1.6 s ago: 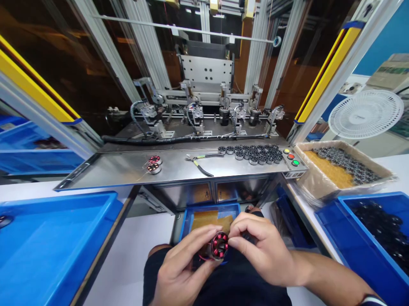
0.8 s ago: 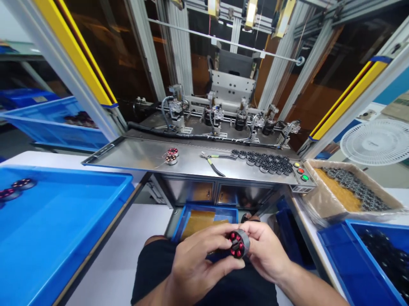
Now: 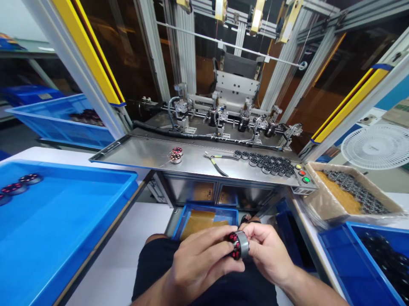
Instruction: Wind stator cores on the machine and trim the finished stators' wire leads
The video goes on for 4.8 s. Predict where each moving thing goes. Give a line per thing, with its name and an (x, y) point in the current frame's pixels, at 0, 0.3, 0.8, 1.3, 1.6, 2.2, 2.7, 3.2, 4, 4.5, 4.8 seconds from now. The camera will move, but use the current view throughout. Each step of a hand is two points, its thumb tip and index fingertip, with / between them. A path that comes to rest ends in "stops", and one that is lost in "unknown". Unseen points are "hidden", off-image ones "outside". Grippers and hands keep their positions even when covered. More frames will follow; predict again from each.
stator with red windings: (239, 245) (236, 247) (229, 247) (240, 248) (241, 244) (234, 244) (233, 245) (234, 248) (225, 245) (228, 243) (229, 243)
left hand: (240, 263)/(236, 247) (239, 267)/(233, 251) (229, 262)/(219, 247) (245, 267)/(232, 251) (247, 263)/(235, 245) (242, 261)/(225, 255) (239, 266)/(232, 248) (241, 267)/(226, 263) (223, 257)/(219, 232) (224, 254)/(220, 235) (225, 255)/(222, 237)
right hand: (240, 245)/(241, 245) (240, 247)/(240, 248) (243, 246)/(243, 254) (245, 245)/(247, 252) (243, 241)/(243, 247) (241, 242)/(242, 247) (239, 243)/(240, 247) (239, 247)/(240, 249) (236, 243)/(239, 251) (242, 242)/(244, 250) (243, 237)/(246, 249)

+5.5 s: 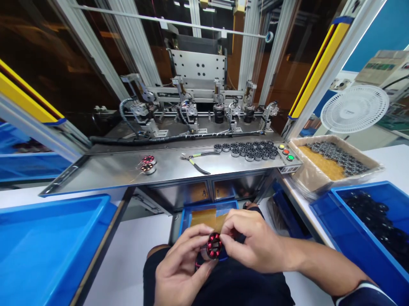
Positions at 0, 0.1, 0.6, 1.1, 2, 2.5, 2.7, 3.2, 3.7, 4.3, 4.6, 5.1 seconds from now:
stator with red windings: (213, 246) (213, 246) (216, 245) (216, 244) (210, 239) (207, 234) (209, 236) (208, 237) (204, 236) (200, 236) (206, 237) (210, 230)
left hand: (212, 258)/(208, 242) (213, 257)/(209, 241) (213, 257)/(212, 242) (213, 254)/(212, 242) (210, 252)/(204, 230) (206, 243)/(202, 224) (209, 244)/(202, 225) (209, 249)/(199, 229) (208, 249)/(194, 229) (197, 245)/(198, 223) (203, 247)/(203, 220) (202, 242)/(203, 230)
right hand: (222, 238)/(227, 246) (223, 237)/(227, 245) (224, 237)/(226, 242) (224, 232)/(226, 243) (217, 233)/(222, 239) (223, 239)/(220, 227) (224, 233)/(216, 231) (217, 233)/(208, 236) (204, 238)/(201, 245) (214, 238)/(207, 235) (221, 237)/(214, 236) (222, 224)/(220, 231)

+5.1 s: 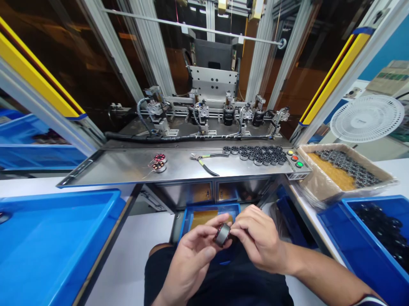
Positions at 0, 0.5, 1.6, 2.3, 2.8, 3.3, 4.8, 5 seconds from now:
stator with red windings: (223, 235) (226, 237) (223, 228) (220, 226) (230, 237) (227, 230) (172, 235) (163, 235)
left hand: (216, 246)/(216, 233) (233, 264)/(212, 253) (225, 239)/(219, 225) (221, 238)/(212, 227) (227, 257)/(220, 218) (227, 239)/(225, 217) (168, 245)/(167, 224) (151, 239)/(155, 227)
right hand: (235, 229)/(233, 236) (235, 232)/(232, 242) (233, 224)/(230, 233) (227, 240)/(226, 253) (241, 241)/(222, 239) (234, 250)/(233, 223) (198, 170)/(202, 153) (200, 168)/(202, 158)

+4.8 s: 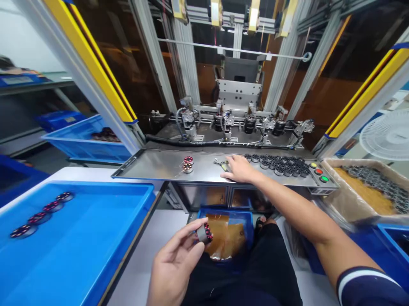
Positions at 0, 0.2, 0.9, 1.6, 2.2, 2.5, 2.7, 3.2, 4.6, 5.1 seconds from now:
stator with red windings: (204, 233) (197, 231) (216, 228) (228, 235) (228, 235) (230, 236) (230, 236) (231, 241) (230, 247) (231, 247)
green-and-black wire cutters: (224, 165) (224, 166) (258, 261) (255, 258) (254, 258) (254, 257) (255, 256) (255, 256) (267, 276) (264, 272)
left hand: (201, 242)/(200, 222) (188, 233)/(190, 223) (217, 235)/(213, 216) (231, 240)/(226, 221) (222, 236)/(222, 227) (226, 240)/(226, 231) (228, 239)/(229, 231) (228, 246)/(232, 238) (222, 255)/(231, 245) (221, 256)/(228, 241)
right hand: (222, 174)/(226, 159) (224, 173)/(225, 163) (260, 275)/(245, 244) (256, 276)/(240, 246) (256, 279)/(241, 237) (257, 277)/(239, 239) (259, 274)/(242, 241) (257, 273)/(242, 234) outside/(244, 266) (272, 299)/(253, 297)

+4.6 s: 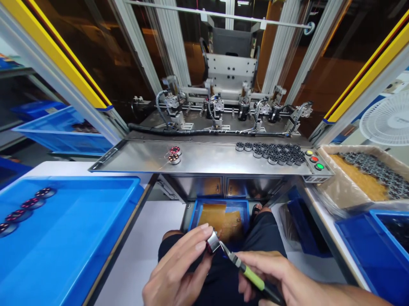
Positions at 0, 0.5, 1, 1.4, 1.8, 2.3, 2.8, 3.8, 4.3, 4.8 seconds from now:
stator with red windings: (212, 242) (213, 242) (207, 238) (183, 237) (187, 239) (184, 239) (184, 243) outside outside outside
green-and-black wire cutters: (249, 273) (247, 269) (253, 247) (257, 239) (255, 241) (252, 245) (245, 195) (212, 153) stops
left hand: (205, 250)/(207, 243) (204, 251)/(205, 240) (205, 245)/(193, 230) (174, 248)/(182, 211) (176, 251)/(183, 212) (173, 248)/(185, 208) (172, 252)/(183, 211) outside unknown
right hand: outside/(226, 262) (253, 296)/(234, 294) (255, 275)/(239, 234) (257, 267)/(246, 235) (255, 267)/(244, 235) (255, 271)/(243, 236) (242, 209)/(234, 184) unknown

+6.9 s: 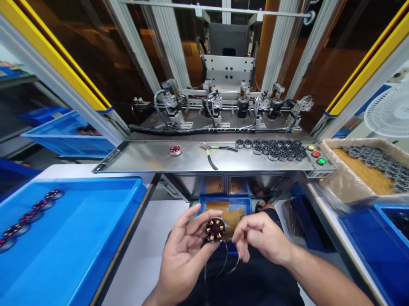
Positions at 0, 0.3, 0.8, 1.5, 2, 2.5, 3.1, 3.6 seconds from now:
stator with copper windings: (215, 229) (219, 237) (220, 231) (218, 237) (217, 239) (216, 239) (221, 241) (219, 243)
left hand: (215, 237)/(199, 207) (226, 247)/(205, 211) (227, 238)/(221, 217) (223, 241)/(221, 224) (220, 244)/(218, 226) (221, 243)/(219, 226) (226, 245)/(227, 227) (224, 246)/(228, 226)
right hand: (236, 247)/(230, 250) (228, 243)/(235, 255) (231, 246)/(238, 256) (232, 241)/(236, 237) (234, 224)/(233, 232) (235, 233)/(235, 226) (237, 232)/(240, 240) (239, 237)/(236, 239)

